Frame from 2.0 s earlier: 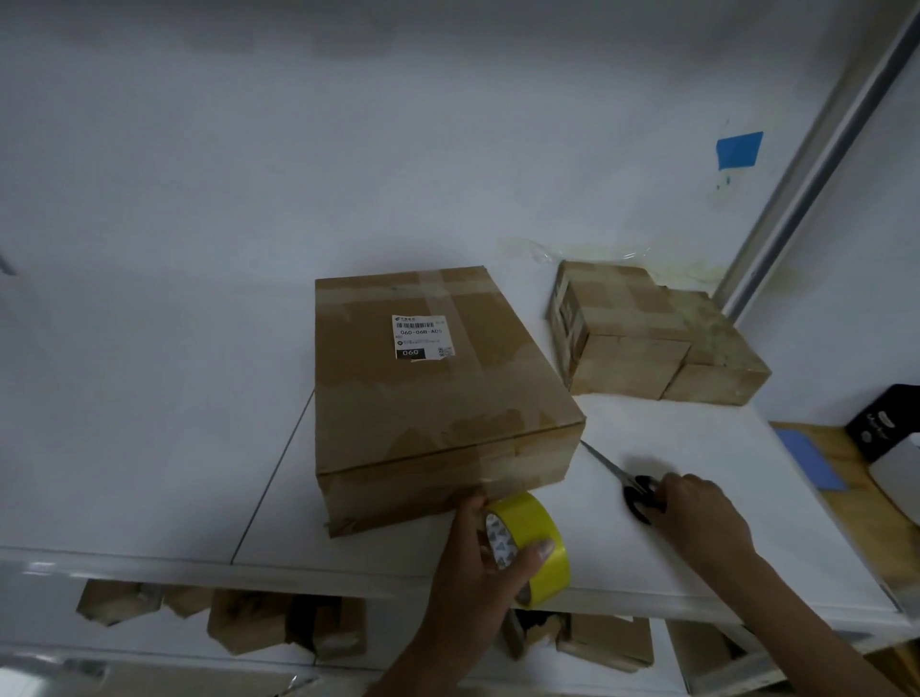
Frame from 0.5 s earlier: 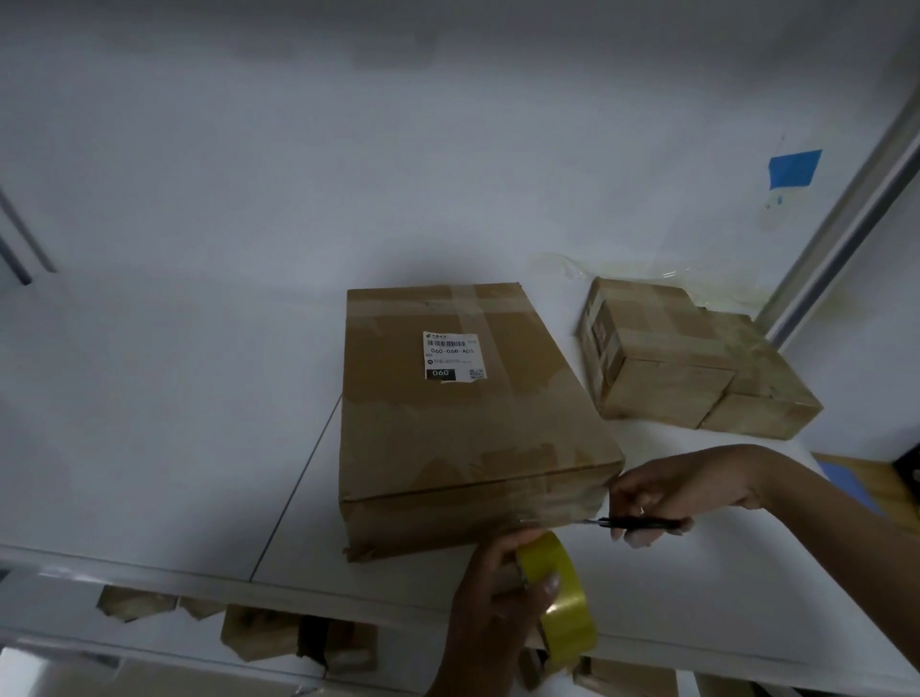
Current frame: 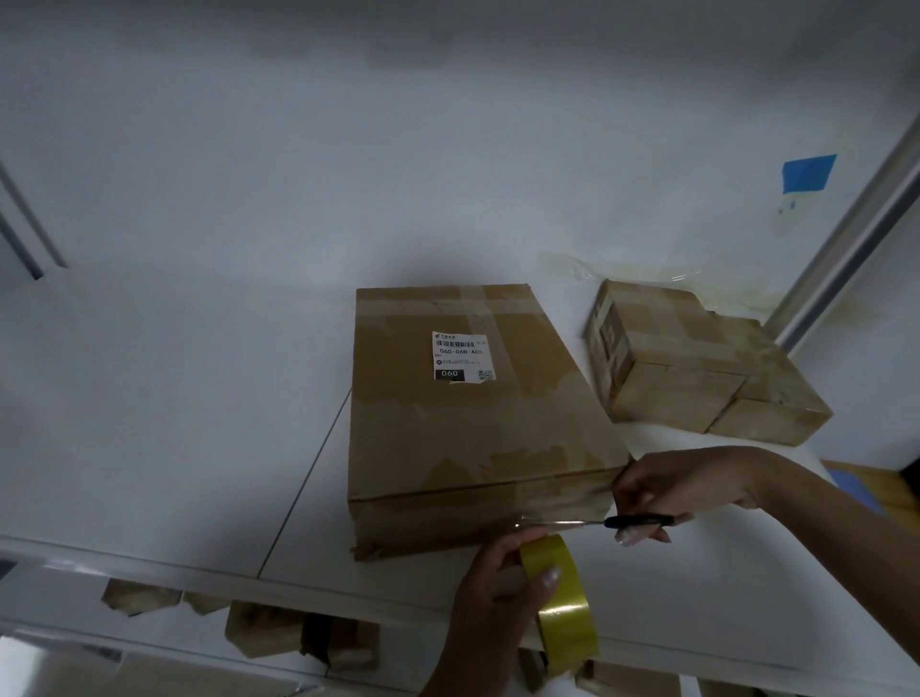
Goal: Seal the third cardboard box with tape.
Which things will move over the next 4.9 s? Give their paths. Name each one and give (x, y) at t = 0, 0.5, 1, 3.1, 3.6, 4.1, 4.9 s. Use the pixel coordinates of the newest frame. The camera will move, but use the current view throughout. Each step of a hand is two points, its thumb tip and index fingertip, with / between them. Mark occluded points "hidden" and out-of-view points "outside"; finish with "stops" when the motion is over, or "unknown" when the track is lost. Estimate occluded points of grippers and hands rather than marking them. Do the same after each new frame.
large cardboard box: (474, 417) (474, 417) (474, 417) (408, 337) (376, 361) (382, 328) (359, 388)
yellow tape roll: (555, 604) (553, 600) (548, 598) (462, 650) (650, 482) (572, 342) (541, 253)
black-handled scissors: (604, 522) (600, 523) (645, 559) (698, 588) stops
left hand: (567, 592)/(554, 539) (560, 553)/(558, 543) (545, 534)/(555, 517) (466, 549)/(450, 404) (675, 364)/(613, 363) (590, 232)/(573, 244) (555, 162)/(548, 201)
right hand: (609, 541)/(642, 535) (596, 542)/(633, 543) (652, 585)/(681, 581) (578, 446)/(560, 459) unknown

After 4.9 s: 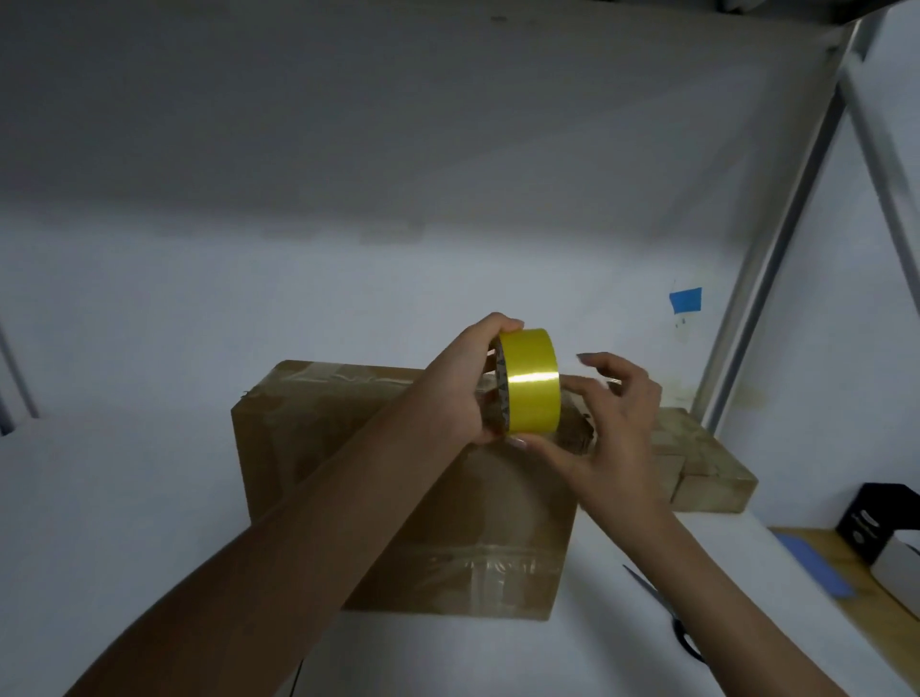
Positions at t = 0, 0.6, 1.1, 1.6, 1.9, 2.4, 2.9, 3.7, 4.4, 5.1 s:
yellow tape roll: (528, 382) (549, 353) (570, 461) (565, 550) (558, 528) (545, 533) (541, 544) (534, 533) (534, 546) (532, 544)
black-handled scissors: (673, 618) (673, 618) (673, 618) (673, 618) (673, 618) (673, 618) (673, 618) (676, 617) (678, 616) (667, 493)
left hand: (530, 328)/(525, 347) (529, 307)/(535, 307) (543, 311)/(541, 288) (537, 334)/(538, 318) (541, 335)/(530, 320) (527, 354)/(525, 333) (528, 361)/(518, 377) (512, 344)/(517, 382) (555, 524)/(524, 491) (550, 502)/(527, 488)
right hand: (515, 434)/(543, 378) (533, 400)/(539, 388) (539, 414)/(552, 457) (535, 478)/(515, 525) (532, 453)/(507, 503) (523, 459)/(493, 510) (518, 473)/(494, 518) (513, 465)/(497, 502) (690, 627)/(722, 645) (680, 521)/(672, 515)

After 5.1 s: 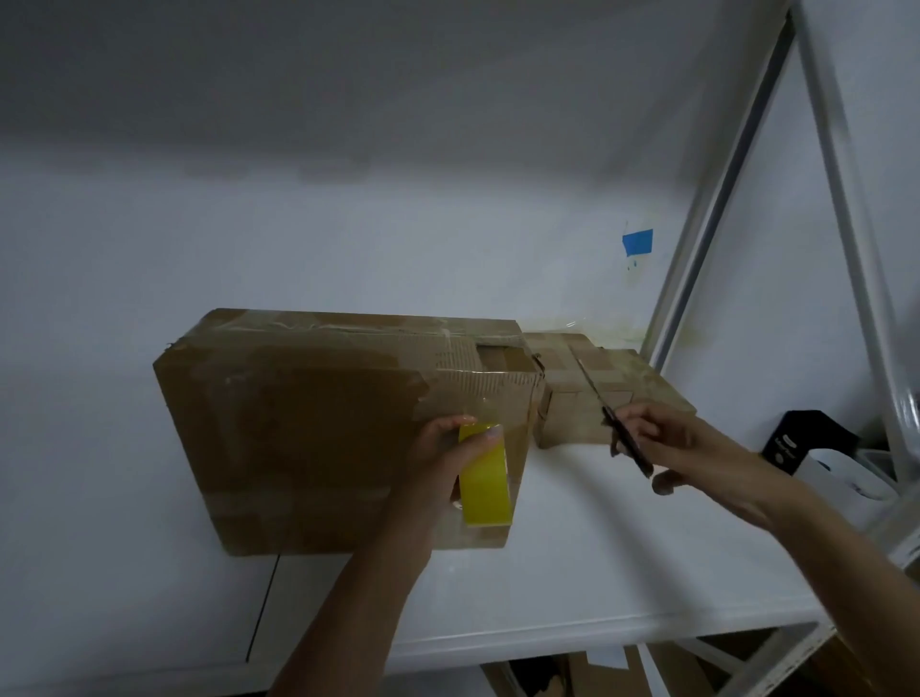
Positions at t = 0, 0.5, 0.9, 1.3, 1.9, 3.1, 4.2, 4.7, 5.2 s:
yellow tape roll: (484, 474) (477, 480) (484, 476) (462, 532) (509, 464) (556, 415) (534, 445) (526, 452) (521, 454)
black-handled scissors: (611, 418) (576, 434) (555, 424) (549, 430) (632, 522) (640, 552) stops
left hand: (501, 434)/(480, 423) (502, 444)/(486, 431) (504, 430)/(489, 426) (504, 478)/(483, 468) (539, 437)/(520, 414) (533, 229)/(499, 255) (503, 299)/(473, 302) (497, 310)/(471, 312) (528, 287)/(497, 325)
right hand: (623, 444)/(616, 439) (577, 443)/(589, 464) (556, 436)/(571, 451) (553, 442)/(569, 454) (640, 532)/(663, 542) (538, 354)/(529, 412) (517, 380)/(497, 427) (510, 392)/(493, 426) (510, 395)/(491, 429)

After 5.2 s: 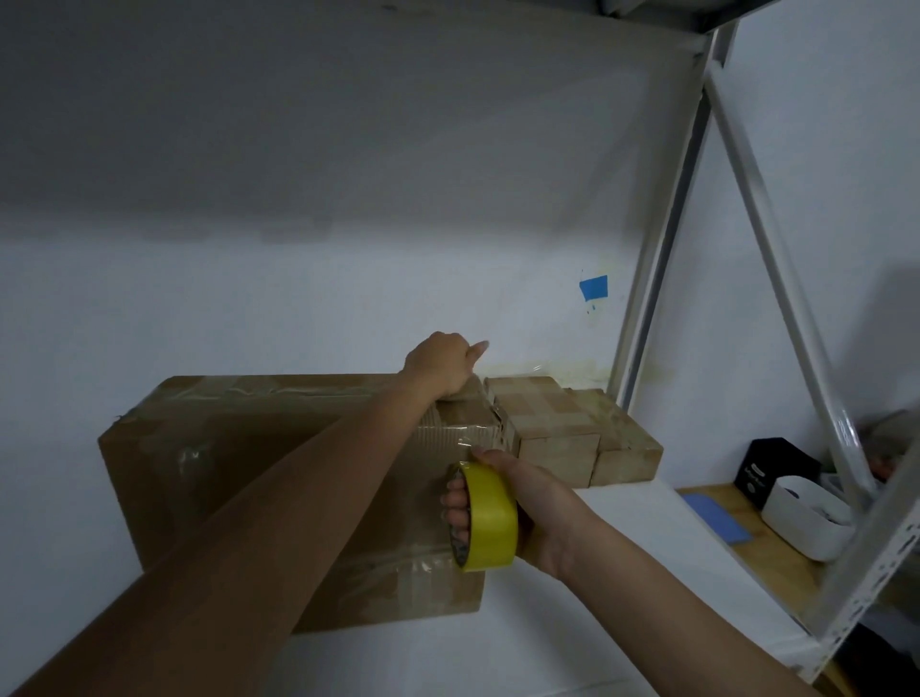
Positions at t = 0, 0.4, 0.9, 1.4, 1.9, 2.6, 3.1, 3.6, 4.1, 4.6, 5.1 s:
yellow tape roll: (483, 516) (485, 510) (486, 516) (488, 521) (484, 528) (480, 533) (482, 533) (484, 534) (476, 568) (487, 541) (506, 498)
black-handled scissors: (609, 612) (609, 612) (609, 612) (608, 602) (590, 520) (583, 480) (563, 470) (545, 465) (547, 496) (594, 570) (602, 585)
left hand: (487, 340)/(459, 378) (457, 330)/(437, 356) (504, 476)/(464, 460) (503, 487)/(472, 465) (490, 481)/(477, 465) (488, 491)/(481, 473) (490, 491)/(485, 476) (491, 486)/(483, 471) (490, 512)/(486, 507) (502, 501)/(499, 481) (532, 463)/(512, 443)
right hand: (470, 454)/(451, 492) (470, 449)/(452, 485) (563, 526)/(575, 551) (617, 612)/(654, 619) (625, 553)/(608, 556) (603, 486)/(596, 505) (583, 478)/(586, 498) (562, 475)/(571, 487) (568, 510)/(577, 515) (610, 587)/(629, 592) (606, 592)/(627, 591)

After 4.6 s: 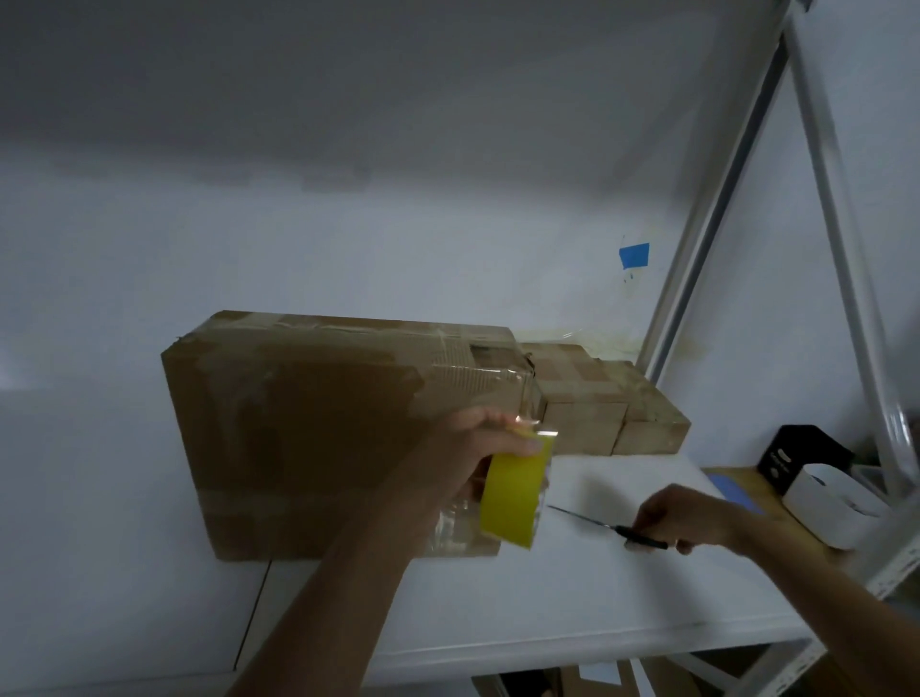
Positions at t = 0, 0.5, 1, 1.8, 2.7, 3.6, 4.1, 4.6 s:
yellow tape roll: (517, 487) (539, 446) (522, 480) (505, 608) outside outside outside outside
black-handled scissors: (615, 529) (618, 546) stops
left hand: (535, 451)/(532, 433) (566, 418)/(546, 398) (548, 454)/(526, 433) (496, 554)/(490, 554) (545, 568)/(542, 579) (553, 608)/(542, 610) (540, 618)/(524, 624) (514, 622)/(522, 591)
right hand: (629, 545)/(648, 552) (622, 552)/(642, 554) (504, 376)/(502, 348) (544, 569)/(530, 552) (550, 642)/(550, 694) (545, 655)/(530, 680) (555, 664)/outside (549, 669)/outside

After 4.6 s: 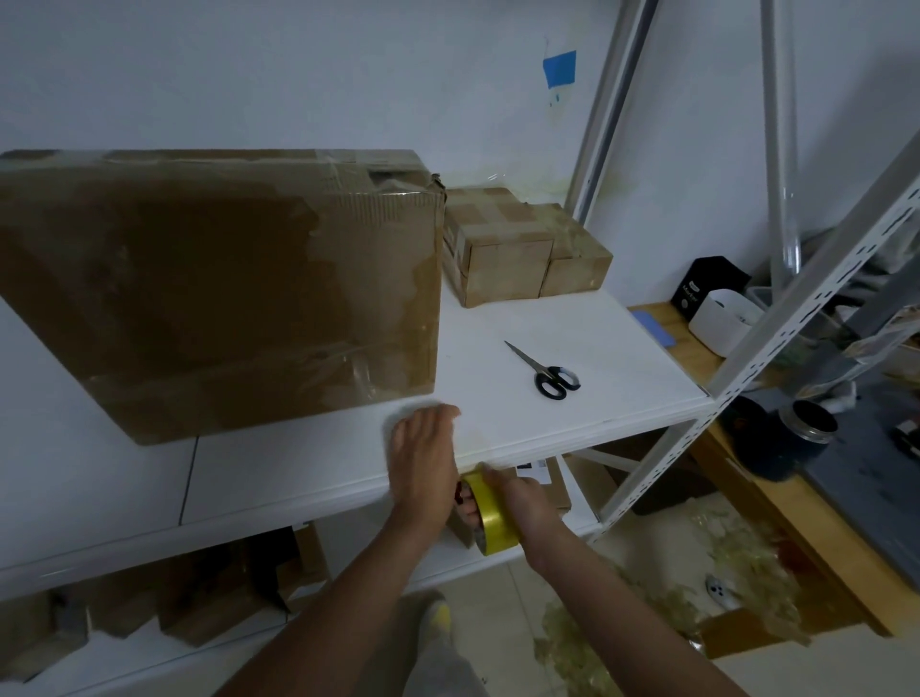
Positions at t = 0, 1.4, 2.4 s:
large cardboard box: (239, 285) (239, 285) (427, 249)
left hand: (452, 446)/(457, 419) (234, 306)/(186, 263) (299, 268)/(315, 253)
right hand: (481, 472)/(468, 496) (378, 209)/(397, 91) (403, 152)/(474, 160)

